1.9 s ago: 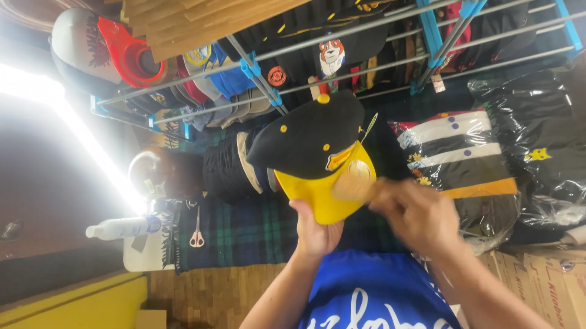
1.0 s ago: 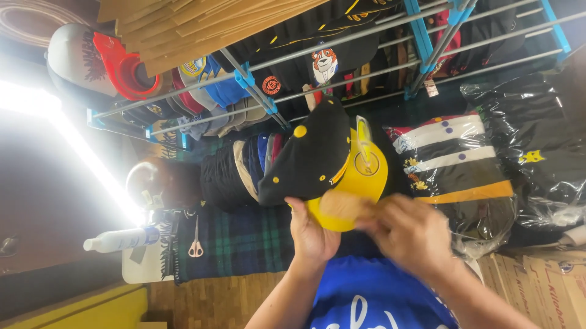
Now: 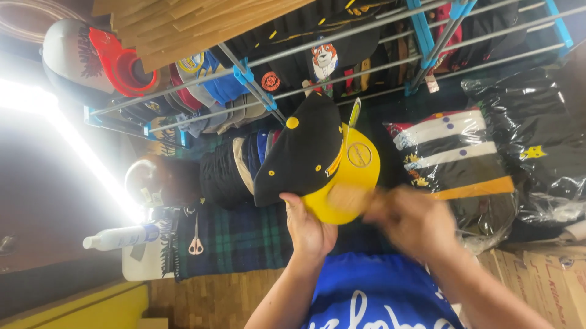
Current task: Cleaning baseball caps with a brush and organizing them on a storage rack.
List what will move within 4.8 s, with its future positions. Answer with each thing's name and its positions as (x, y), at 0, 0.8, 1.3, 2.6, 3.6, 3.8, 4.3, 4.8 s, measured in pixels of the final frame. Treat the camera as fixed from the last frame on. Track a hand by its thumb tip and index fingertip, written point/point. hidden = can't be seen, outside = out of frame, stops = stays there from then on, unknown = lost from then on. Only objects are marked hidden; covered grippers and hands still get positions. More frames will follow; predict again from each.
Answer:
black cap with yellow brim and panther logo: (315, 161) (323, 170) (317, 172) (325, 194) (332, 182) (326, 179) (324, 187) (320, 185)
wooden bristle brush: (357, 201) (354, 198) (361, 214) (346, 180) (379, 187) (370, 184) (386, 173) (354, 199)
left hand: (279, 189)/(300, 162) (281, 187)/(309, 161) (277, 187)/(307, 163) (281, 191)/(315, 169) (291, 185)/(332, 171) (354, 235)/(357, 194) (295, 217)/(318, 193) (305, 218)/(328, 196)
right hand: (380, 202)/(392, 204) (359, 209)/(362, 192) (366, 221)/(367, 206) (360, 191)/(363, 194) (342, 209)/(363, 186) (343, 207)/(360, 187) (383, 192)/(385, 169) (362, 216)/(361, 185)

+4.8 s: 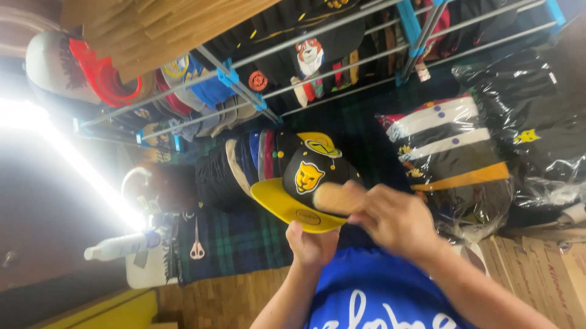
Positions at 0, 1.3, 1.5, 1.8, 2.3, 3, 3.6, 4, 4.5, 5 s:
black cap with yellow brim and panther logo: (309, 187) (324, 191) (325, 191) (328, 192) (331, 198) (317, 187) (316, 192) (319, 198) (311, 183) (316, 195)
wooden bristle brush: (344, 199) (347, 189) (348, 184) (370, 161) (379, 156) (333, 205) (351, 180) (383, 160) (364, 170) (345, 176)
left hand: (296, 221)/(318, 198) (296, 199)/(328, 177) (294, 196)/(331, 180) (289, 199)/(321, 179) (295, 202)/(310, 184) (286, 201)/(316, 189) (266, 198)/(309, 178) (252, 220)/(302, 189) (273, 197)/(303, 172) (283, 197)/(311, 176)
right hand: (354, 216)/(351, 185) (354, 202)/(355, 191) (353, 204)/(356, 192) (367, 182)/(372, 167) (393, 162)/(387, 148) (343, 210)/(343, 198) (362, 205)/(364, 195) (398, 174)/(390, 154) (377, 190)/(372, 165) (353, 205)/(353, 180)

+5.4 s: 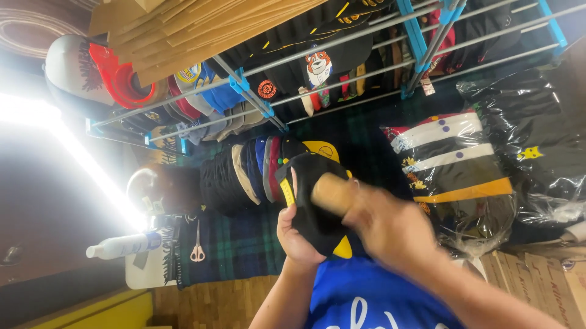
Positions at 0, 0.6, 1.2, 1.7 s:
black cap with yellow brim and panther logo: (319, 201) (327, 213) (319, 186) (321, 206)
wooden bristle brush: (341, 196) (372, 194) (379, 191) (348, 174)
left hand: (290, 207)/(314, 190) (270, 195)/(301, 178) (293, 210)/(305, 186) (285, 194)/(308, 177)
right hand: (350, 217)/(347, 199) (377, 191)/(365, 185) (366, 199)/(371, 193) (364, 178)/(360, 164)

